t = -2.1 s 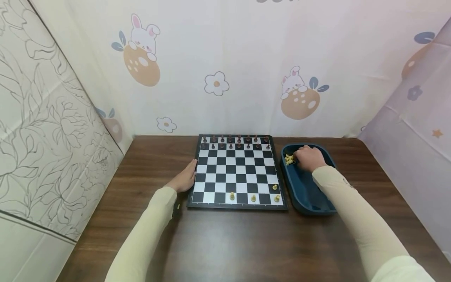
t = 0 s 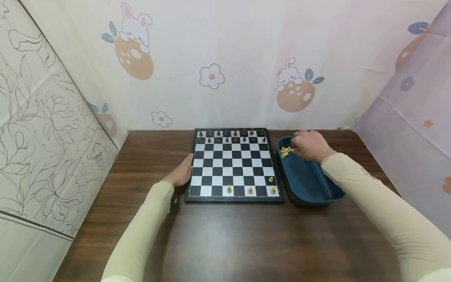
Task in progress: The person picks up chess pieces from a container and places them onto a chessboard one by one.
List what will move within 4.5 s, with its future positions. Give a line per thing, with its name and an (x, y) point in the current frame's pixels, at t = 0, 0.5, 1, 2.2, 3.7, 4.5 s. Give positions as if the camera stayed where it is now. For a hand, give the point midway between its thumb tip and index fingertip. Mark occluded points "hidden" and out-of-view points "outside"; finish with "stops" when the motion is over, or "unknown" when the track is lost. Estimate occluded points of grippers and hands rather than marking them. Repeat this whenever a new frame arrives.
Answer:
gold chess pawn: hidden (283, 152) (271, 161) hidden (260, 180) (260, 180)
right hand: (303, 151) (294, 152) (280, 161) (265, 178) (304, 151) (311, 155)

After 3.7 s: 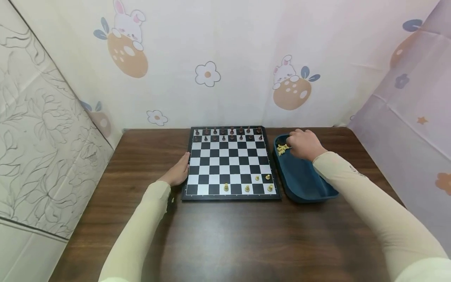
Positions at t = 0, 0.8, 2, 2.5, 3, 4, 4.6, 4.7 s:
right hand: (300, 149) (307, 152) (306, 152) (307, 154) (303, 150) (264, 164) (252, 177) (251, 177)

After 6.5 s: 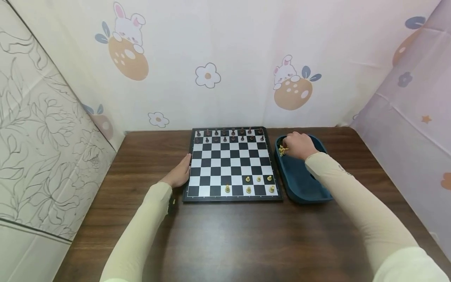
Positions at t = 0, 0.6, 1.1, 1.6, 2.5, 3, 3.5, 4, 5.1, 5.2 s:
gold chess pawn: hidden hidden hidden hidden (268, 149) (246, 164) hidden hidden (237, 179) (237, 179)
right hand: (293, 150) (293, 151) (293, 151) (294, 149) (278, 149) (254, 164) (244, 177) (244, 178) (289, 150) (291, 151)

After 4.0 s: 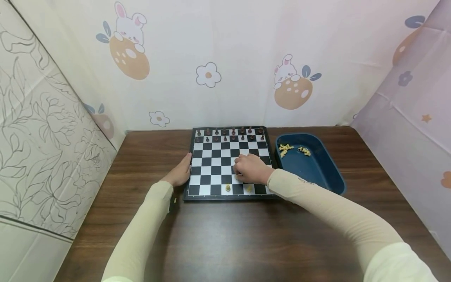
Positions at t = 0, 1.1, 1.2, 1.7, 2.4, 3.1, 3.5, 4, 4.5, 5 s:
gold chess bishop: hidden hidden hidden hidden hidden hidden hidden (291, 149) (283, 148) (274, 149)
right hand: (244, 177) (289, 149) (291, 150) (292, 159) (293, 159) (294, 159) (297, 157) (298, 151) (291, 149) (282, 150)

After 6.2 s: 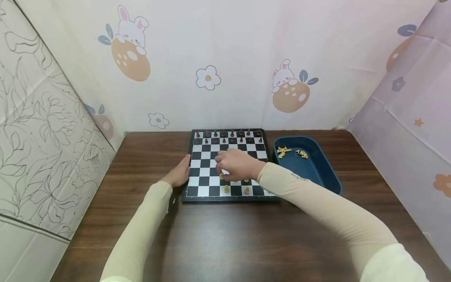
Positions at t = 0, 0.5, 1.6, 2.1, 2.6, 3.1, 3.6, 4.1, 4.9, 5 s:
gold chess bishop: (221, 175) (214, 186) stops
right hand: (227, 177) (219, 188) (248, 161) (286, 150) (290, 155) (289, 156) (289, 156) (290, 156) (292, 150) (292, 150)

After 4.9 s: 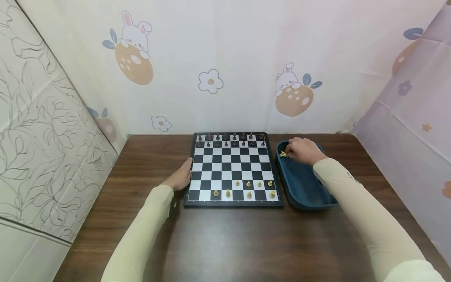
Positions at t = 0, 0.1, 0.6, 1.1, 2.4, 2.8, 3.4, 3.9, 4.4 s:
gold chess knight: (288, 154) (287, 154) (283, 156) (272, 164) (257, 193) stops
right hand: (295, 154) (295, 154) (291, 156) (280, 165) (264, 194) (265, 195) (264, 196) (272, 187) (294, 158)

